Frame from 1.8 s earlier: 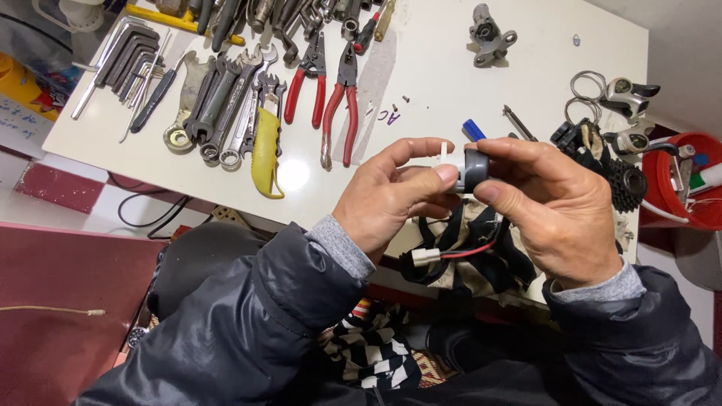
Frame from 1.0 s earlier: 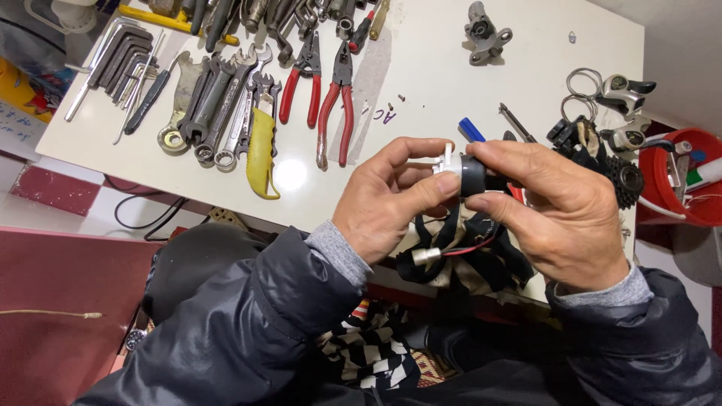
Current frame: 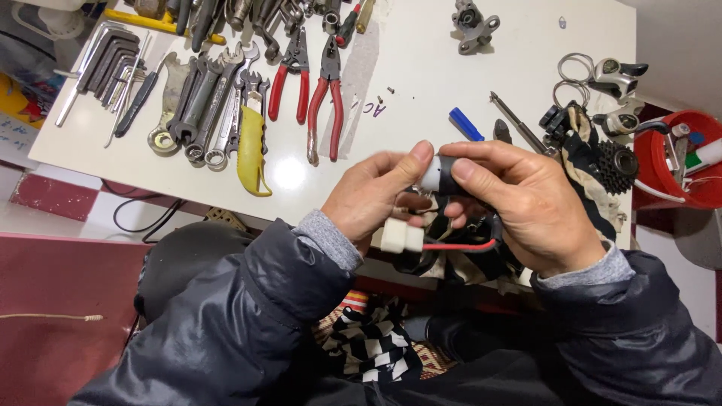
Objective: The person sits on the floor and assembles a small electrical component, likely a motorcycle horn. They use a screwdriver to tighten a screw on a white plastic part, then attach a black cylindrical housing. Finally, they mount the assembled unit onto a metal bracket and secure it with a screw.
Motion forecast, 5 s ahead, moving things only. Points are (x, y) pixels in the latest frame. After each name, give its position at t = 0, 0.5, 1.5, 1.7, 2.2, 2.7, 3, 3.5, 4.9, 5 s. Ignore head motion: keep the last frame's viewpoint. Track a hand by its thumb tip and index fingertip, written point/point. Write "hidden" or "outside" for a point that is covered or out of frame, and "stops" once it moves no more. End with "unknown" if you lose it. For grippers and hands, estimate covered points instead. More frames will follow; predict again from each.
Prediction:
black and white switch with wired connector: (440, 175) (446, 168) (445, 190) (441, 192) (445, 200) (441, 208) (443, 208) (441, 202) (459, 209) (453, 212)
left hand: (425, 147)/(428, 169) (433, 183)/(437, 144) (436, 185)/(438, 184) (430, 183)/(436, 185) (433, 204)/(451, 175) (431, 212)/(446, 189) (435, 211)/(453, 187) (433, 210)/(444, 183) (447, 217)/(470, 199) (443, 207)/(463, 210)
right hand: (457, 168)/(440, 150) (484, 162)/(447, 155) (461, 214)/(452, 164) (453, 214)/(448, 166) (460, 223)/(447, 174) (451, 231)/(440, 187) (453, 229)/(441, 187) (462, 218)/(461, 211) (472, 216)/(456, 184) (467, 219)/(455, 185)

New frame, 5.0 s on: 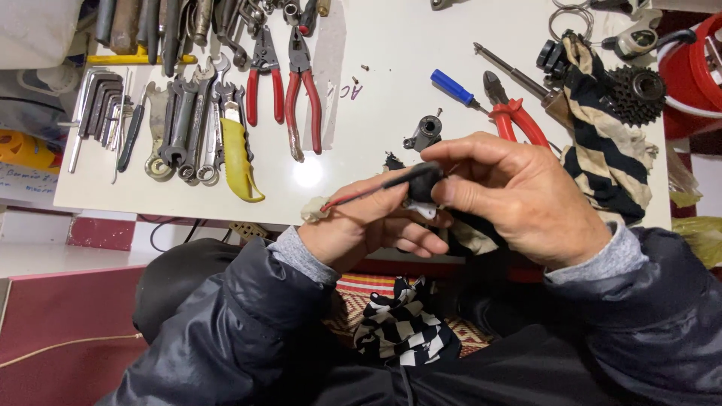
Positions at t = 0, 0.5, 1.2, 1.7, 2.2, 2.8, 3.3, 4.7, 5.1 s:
black and white switch with wired connector: (423, 186) (418, 197) (414, 184) (424, 186) (421, 182) (424, 179) (429, 174) (428, 169) (428, 165)
left hand: (406, 184)/(439, 182) (411, 176)/(435, 197) (398, 174)/(438, 177) (407, 176)/(422, 187) (409, 184)/(416, 183) (405, 180)/(415, 173) (409, 176)/(425, 171) (419, 201)/(422, 154) (411, 184)/(419, 152)
right hand: (437, 191)/(421, 158) (417, 210)/(403, 178) (438, 186)/(422, 155) (439, 197)/(424, 159) (433, 187)/(421, 161) (432, 193)/(419, 155) (440, 190)/(425, 148) (433, 186)/(426, 146) (439, 181)/(435, 135)

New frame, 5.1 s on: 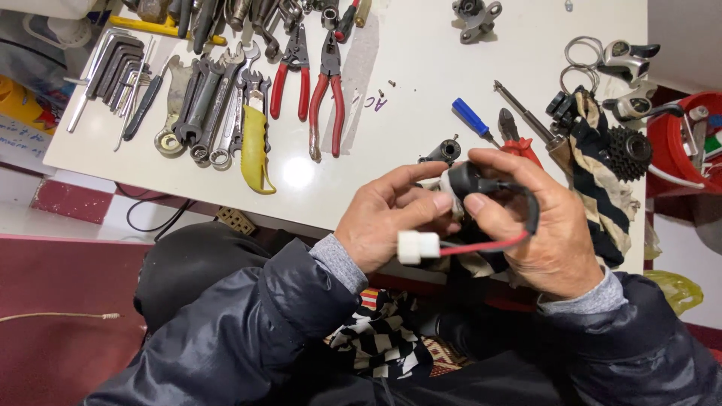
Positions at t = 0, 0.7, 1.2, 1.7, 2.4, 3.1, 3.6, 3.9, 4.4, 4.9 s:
black and white switch with wired connector: (460, 185) (435, 198) (423, 174) (448, 197) (438, 182) (420, 176) (361, 135) (330, 130) (339, 139) (358, 134)
left hand: (444, 200)/(449, 171) (443, 208)/(455, 201) (437, 191)/(426, 153) (436, 216)/(452, 168) (429, 184)/(439, 159) (426, 181)/(425, 166) (342, 110)/(368, 121) (302, 106)/(326, 122) (312, 110)/(347, 124) (339, 115)/(359, 133)
right hand: (471, 201)/(472, 159) (435, 228)/(441, 179) (472, 200)/(455, 183) (474, 210)/(467, 193) (458, 202)/(447, 194) (461, 194)/(442, 189) (558, 109)/(548, 104) (508, 121)/(502, 113) (435, 166)/(444, 134) (450, 153)/(464, 132)

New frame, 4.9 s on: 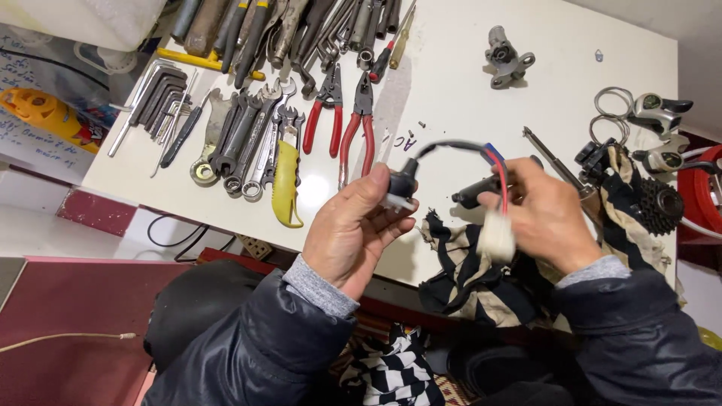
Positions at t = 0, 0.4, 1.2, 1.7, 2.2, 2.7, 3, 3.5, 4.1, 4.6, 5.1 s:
black and white switch with wired connector: (398, 188) (406, 193) (393, 190) (399, 194) (421, 206) (432, 220) (433, 219) (423, 211) (416, 217) (381, 212) (376, 217)
dark gray cylindrical housing: (478, 191) (481, 193) (464, 202) hidden hidden hidden hidden (469, 201) stops
left hand: (381, 171)/(398, 186) (387, 171)/(404, 177) (375, 166)/(394, 179) (378, 170)/(415, 186) (406, 182)/(436, 191) (428, 195)/(453, 213) (428, 193)/(451, 213) (410, 183)/(446, 205) (408, 193)/(427, 218) (396, 219)/(378, 199) (390, 237)/(370, 201)
right hand: (480, 201)/(495, 181) (489, 208)/(492, 180) (469, 212)/(471, 181) (426, 229)/(441, 192) (442, 219)/(441, 207) (455, 218)/(456, 211) (455, 217)/(456, 208) (508, 160)/(500, 156) (542, 92)/(550, 85) (521, 73)/(537, 40) (507, 73)/(508, 65)

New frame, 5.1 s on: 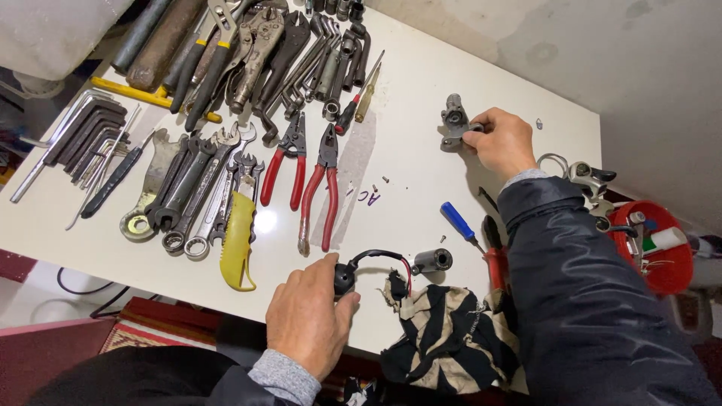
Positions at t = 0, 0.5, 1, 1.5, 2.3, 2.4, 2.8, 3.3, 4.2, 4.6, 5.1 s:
dark gray cylindrical housing: (433, 261) (433, 261) (433, 261) (433, 261) (470, 247) (470, 252) (443, 268) hidden hidden hidden hidden
gray metal lock body with mounting bracket: (457, 124) (468, 185) (460, 301) (416, 283) (399, 295) (396, 285) (380, 284) (400, 307) (411, 321) (409, 328) (325, 291)
left hand: (354, 297)/(334, 257) (416, 237)/(395, 203) (431, 257)/(431, 233) (377, 258)/(384, 226) (367, 267)/(381, 237) (363, 258)/(374, 236) (353, 244)/(357, 234) (376, 267)/(385, 247) (391, 282)/(403, 245) (373, 262)/(407, 244) (296, 237)/(323, 205)
right hand: (468, 136)/(469, 128) (470, 195)/(476, 190) (444, 319)/(465, 305) (475, 275)/(486, 242) (487, 265)/(483, 232) (485, 268)/(480, 234) (446, 278)/(442, 248) (446, 295)/(431, 229) (432, 279)/(416, 242) (422, 283)/(403, 243) (401, 302)/(401, 269)

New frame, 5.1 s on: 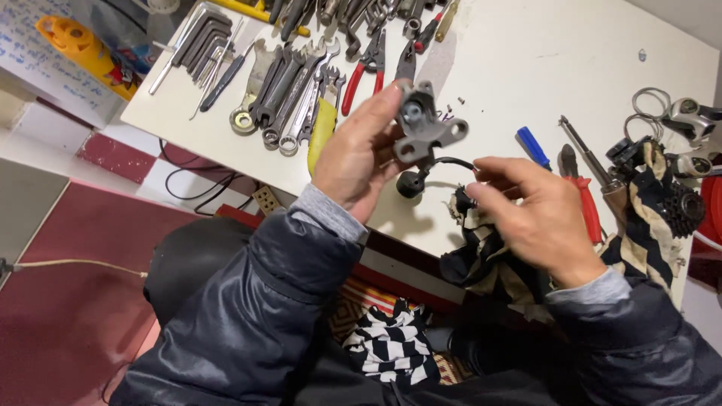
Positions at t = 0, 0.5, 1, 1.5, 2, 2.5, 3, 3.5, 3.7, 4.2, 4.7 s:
black and white switch with wired connector: (411, 184) (411, 184) (453, 175) (509, 195) (522, 196) (544, 196) (578, 200) (579, 199) (575, 198) (579, 200) (589, 183)
gray metal lock body with mounting bracket: (423, 123) (393, 129) (401, 127) (431, 142) (453, 154) (473, 176) (505, 190) stops
left hand: (393, 95)/(411, 85) (363, 96)/(377, 91) (370, 94)/(386, 86) (409, 107)/(420, 103) (437, 120)/(443, 112) (458, 139)/(466, 134) (495, 153)/(500, 148) stops
right hand: (473, 187)/(475, 162) (422, 205)/(408, 171) (452, 198)/(443, 149) (509, 224)/(499, 165) (521, 225)/(515, 161) (548, 226)/(540, 167) (592, 231)/(571, 169) (593, 223)/(569, 168) (587, 225)/(568, 168) (589, 231)/(572, 172) (618, 200)/(571, 172)

